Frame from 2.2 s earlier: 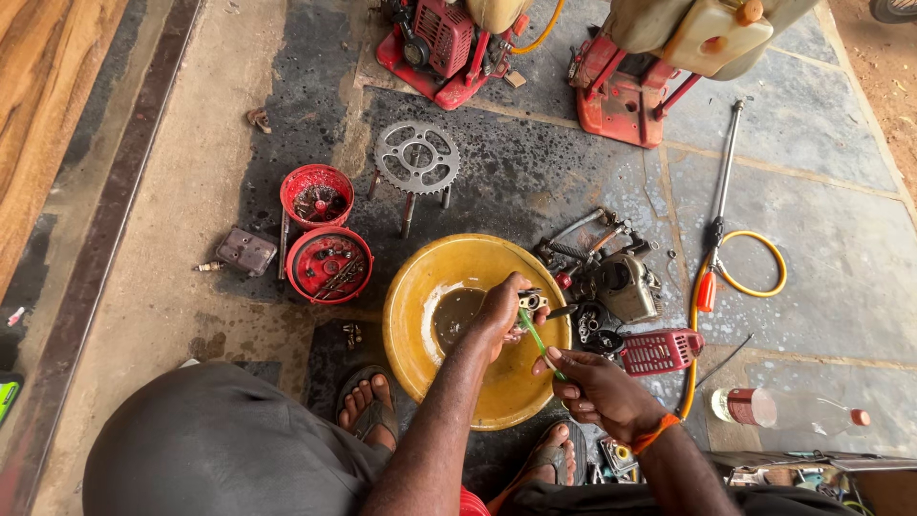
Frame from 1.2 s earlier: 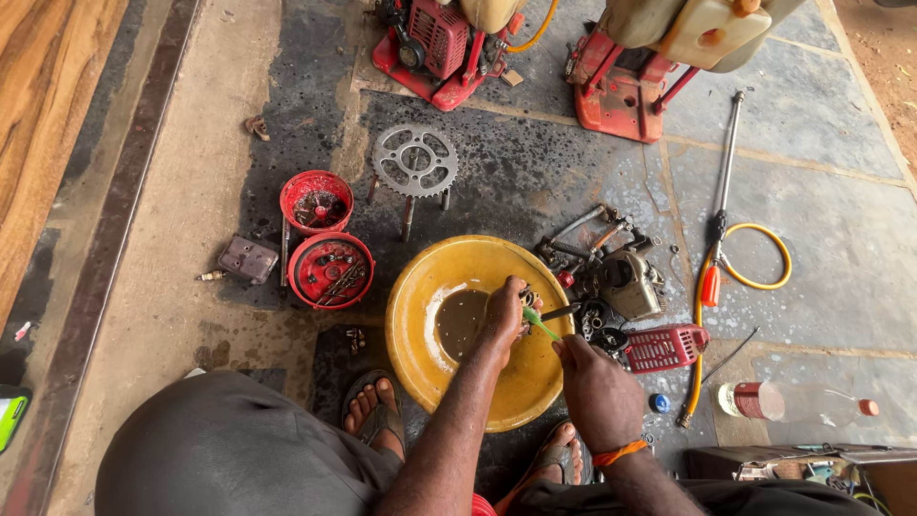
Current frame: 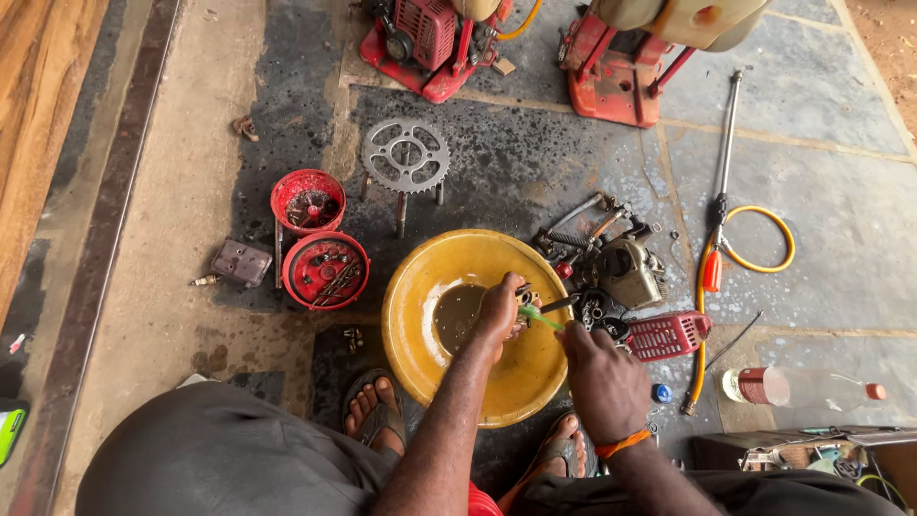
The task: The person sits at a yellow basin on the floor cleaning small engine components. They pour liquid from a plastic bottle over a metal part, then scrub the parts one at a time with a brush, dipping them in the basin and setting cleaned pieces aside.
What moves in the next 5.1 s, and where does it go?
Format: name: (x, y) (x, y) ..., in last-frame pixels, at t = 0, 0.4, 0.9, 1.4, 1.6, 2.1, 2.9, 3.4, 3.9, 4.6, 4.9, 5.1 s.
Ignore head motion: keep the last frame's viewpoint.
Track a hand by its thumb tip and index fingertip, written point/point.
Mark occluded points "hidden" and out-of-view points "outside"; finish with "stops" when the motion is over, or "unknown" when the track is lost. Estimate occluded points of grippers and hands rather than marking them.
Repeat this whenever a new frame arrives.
green toothbrush: (547, 322) (540, 318) (536, 316) (523, 315) (513, 326) (531, 293) (524, 307) (520, 331) (522, 331) (528, 321) (501, 352) (514, 328)
small metal carburetor: (526, 298) (517, 296) (521, 290) (512, 290) (506, 297) (484, 291) (484, 278) (512, 290) (514, 293) (474, 282) (487, 285) (489, 277)
left hand: (521, 279)/(535, 297) (510, 273)/(530, 295) (509, 271)/(535, 280) (497, 272)/(520, 277) (496, 284)/(519, 288) (470, 272)/(494, 271) (463, 247)/(498, 258) (484, 265)/(526, 279) (483, 266)/(529, 283) (446, 257)/(483, 259) (477, 257)/(479, 263) (479, 251)/(482, 260)
right hand: (560, 348)/(570, 349) (552, 339)/(558, 337) (548, 332)/(537, 356) (530, 333)/(519, 359) (525, 333)/(515, 359) (533, 306)/(528, 330) (537, 321)/(532, 341) (532, 346)/(538, 350) (535, 346)/(544, 352) (532, 332)/(537, 347) (504, 360)/(513, 360) (517, 341)/(511, 347)

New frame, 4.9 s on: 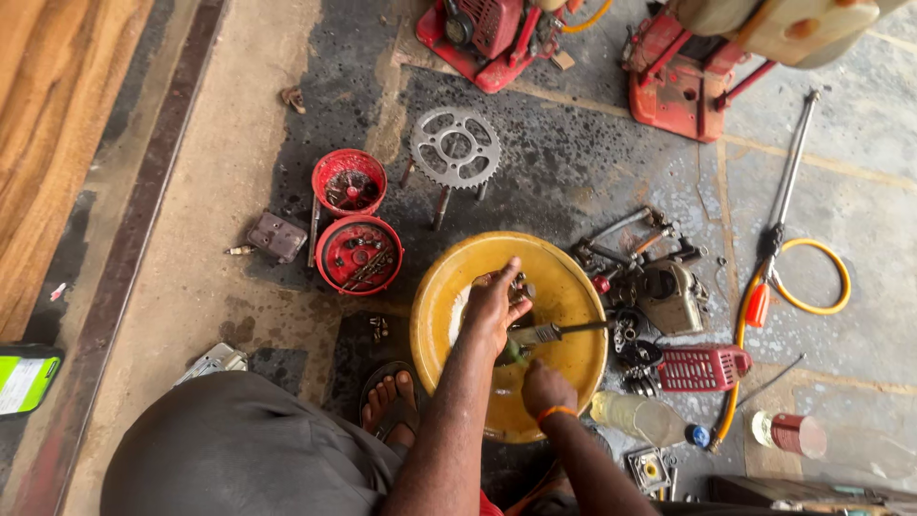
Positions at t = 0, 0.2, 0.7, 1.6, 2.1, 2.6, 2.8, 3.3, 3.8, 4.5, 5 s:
green toothbrush: (520, 357) (537, 335) (587, 308) (560, 306) (536, 314) (538, 310) (534, 313) (556, 301) (544, 320) (549, 317) (531, 326)
small metal carburetor: (517, 290) (521, 282) (560, 294) (539, 287) (530, 284) (526, 291) (526, 289) (531, 288) (521, 290) (530, 299) (515, 285)
left hand: (512, 260)/(512, 265) (515, 255)/(515, 263) (546, 266)/(559, 273) (527, 259)/(532, 265) (519, 257)/(527, 263) (511, 267)/(537, 277) (512, 264)/(539, 274) (505, 271)/(532, 277) (505, 274)/(524, 283) (513, 280)/(541, 288) (494, 269)/(519, 274)
right hand: (522, 366)/(531, 367) (539, 349)/(532, 354) (581, 329)/(582, 335) (555, 333)/(564, 335) (548, 337)/(556, 338) (553, 337)/(561, 331) (548, 333)/(559, 335) (553, 330)/(564, 338) (554, 333)/(565, 341) (557, 329)/(566, 339) (543, 342)/(549, 347)

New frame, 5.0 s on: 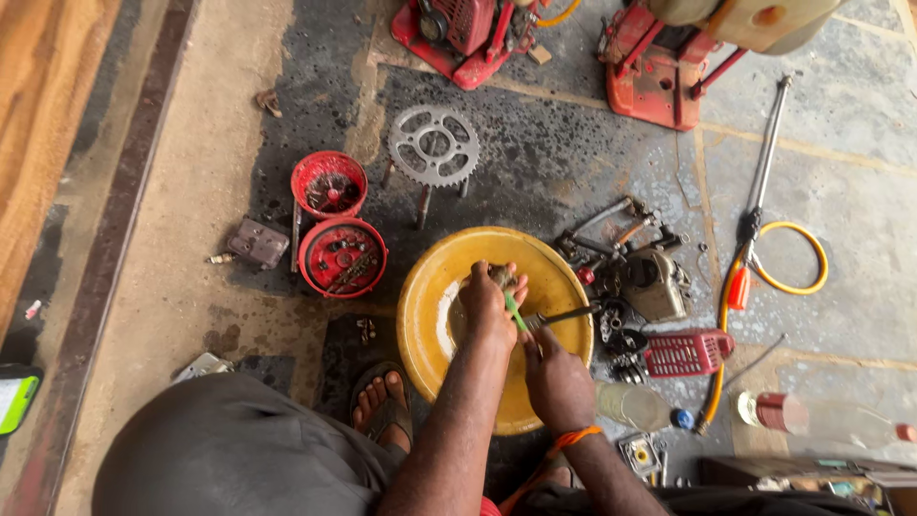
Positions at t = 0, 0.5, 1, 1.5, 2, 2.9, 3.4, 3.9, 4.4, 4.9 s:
green toothbrush: (519, 320) (497, 358) (546, 308) (547, 324) (548, 324) (534, 344) (525, 340) (539, 335) (545, 320) (545, 321)
small metal carburetor: (502, 280) (498, 272) (531, 279) (531, 290) (533, 295) (534, 300) (527, 303) (533, 302) (526, 295) (532, 300)
left hand: (480, 265)/(505, 269) (454, 245)/(509, 251) (490, 240)/(538, 282) (499, 250)/(542, 298) (502, 249)/(542, 298) (501, 250)/(545, 301) (481, 249)/(538, 302) (502, 257)/(545, 306) (497, 252)/(535, 295) (509, 253)/(537, 300)
right hand: (531, 334)/(538, 340) (503, 359)/(504, 356) (551, 326)/(558, 321) (554, 338)/(553, 346) (550, 337)/(553, 346) (539, 347)/(524, 369) (527, 350)/(520, 372) (542, 351)/(547, 360) (547, 337)/(561, 341) (551, 340)/(562, 345)

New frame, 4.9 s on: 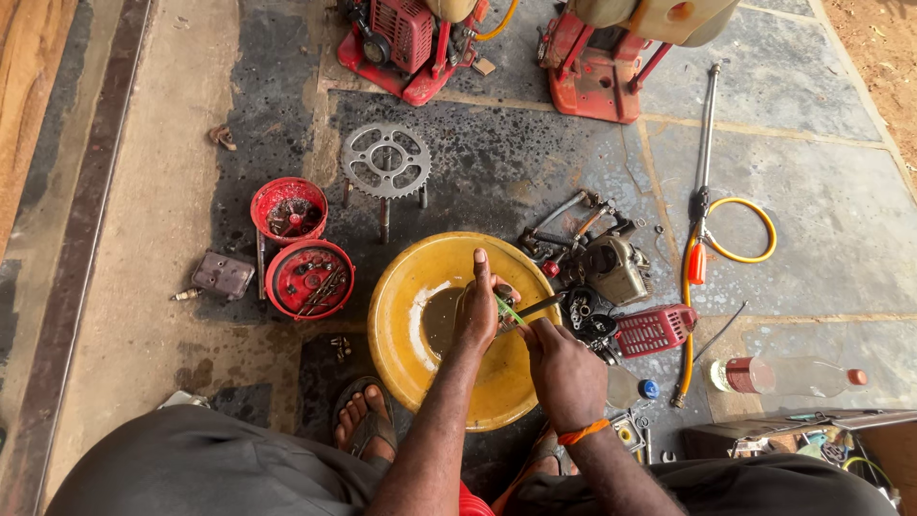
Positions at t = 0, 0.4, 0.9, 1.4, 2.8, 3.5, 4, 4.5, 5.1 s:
green toothbrush: (516, 317) (533, 318) (499, 332) (525, 321) (517, 310) (519, 301) (507, 323) (495, 331) (505, 317)
small metal carburetor: (503, 298) (468, 297) (478, 300) (504, 311) (502, 305) (505, 299) (481, 286) (476, 292) (479, 297)
left hand: (474, 255)/(508, 298) (445, 267)/(472, 284) (472, 272)/(487, 282) (503, 282)/(512, 295) (498, 277)/(507, 298) (488, 272)/(503, 285) (474, 255)/(480, 272) (475, 263)/(464, 267) (494, 275)/(474, 286)
right hand: (523, 333)/(536, 337) (537, 332)/(535, 341) (502, 344)/(496, 354) (527, 334)/(534, 336) (520, 333)/(530, 340) (523, 324)/(533, 331) (507, 335)/(513, 336) (498, 342)/(491, 344) (510, 335)/(511, 338)

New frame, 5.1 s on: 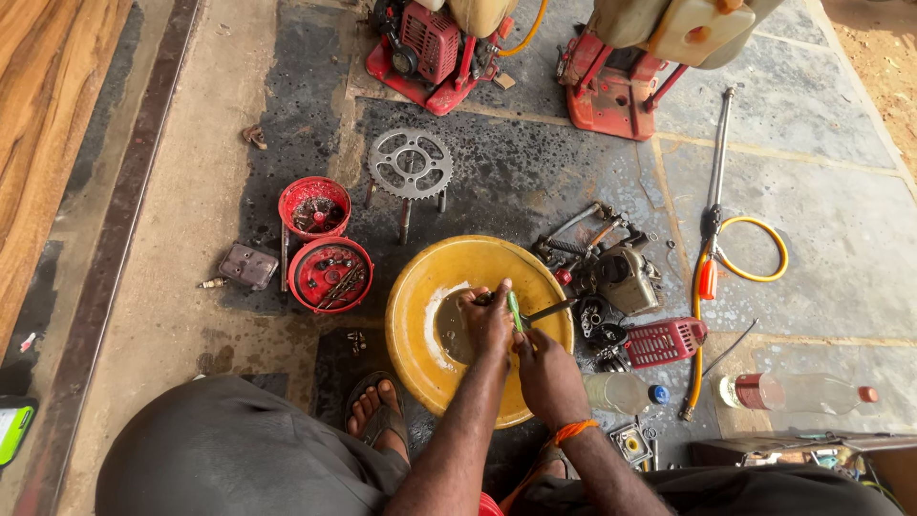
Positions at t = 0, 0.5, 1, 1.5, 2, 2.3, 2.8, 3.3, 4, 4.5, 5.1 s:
green toothbrush: (517, 318) (521, 327) (524, 313) (514, 326) (523, 321) (491, 374) (510, 316) (512, 334) stops
small metal carburetor: (491, 300) (490, 300) (492, 302) (484, 301) (476, 302) (470, 303) (477, 291) (497, 295) (516, 303) (513, 297) (508, 296)
left hand: (508, 278)/(487, 289) (506, 281)/(486, 287) (501, 286)/(483, 295) (495, 282)/(478, 293) (470, 277)/(468, 289) (461, 279)/(470, 287) (458, 273)/(484, 270) (462, 274)/(506, 276) (470, 288)/(520, 287) (479, 283)/(525, 283) (473, 287)/(516, 295)
right hand: (521, 336)/(522, 340) (528, 342)/(529, 350) (522, 330)/(522, 341) (511, 340)/(516, 347) (521, 331)/(520, 341) (500, 376)/(498, 369) (523, 337)/(524, 330) (523, 349)/(529, 342) (529, 361)/(536, 357) (527, 357)/(532, 346) (524, 355)/(531, 347)

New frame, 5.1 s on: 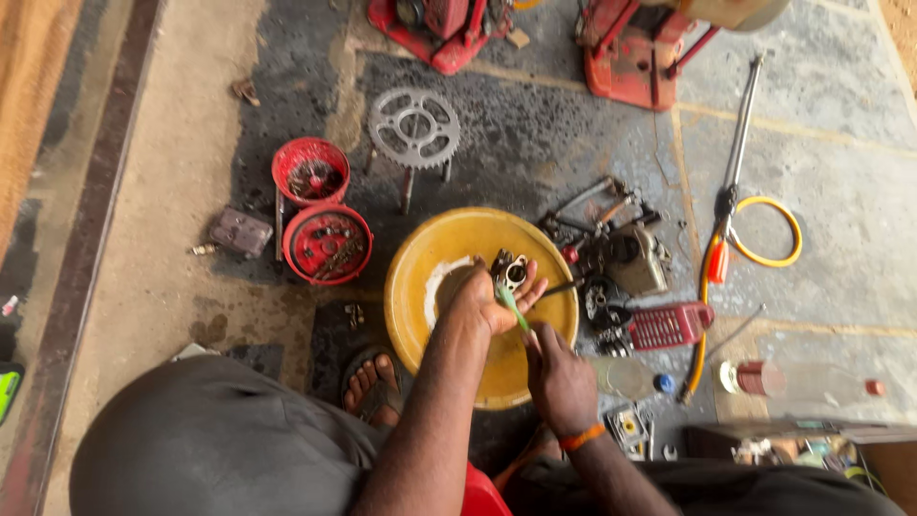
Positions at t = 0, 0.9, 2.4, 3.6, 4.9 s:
green toothbrush: (519, 315) (492, 335) (538, 320) (538, 302) (564, 293)
small metal carburetor: (510, 272) (489, 264) (530, 279) (491, 251) (542, 276)
left hand: (474, 262)/(518, 272) (471, 235)/(489, 243) (503, 241)/(548, 277) (509, 248)/(493, 233) (548, 290)/(539, 264)
right hand: (526, 336)/(532, 328) (500, 339)/(503, 335) (543, 327)/(529, 349) (542, 316)/(528, 317) (559, 315)/(552, 325)

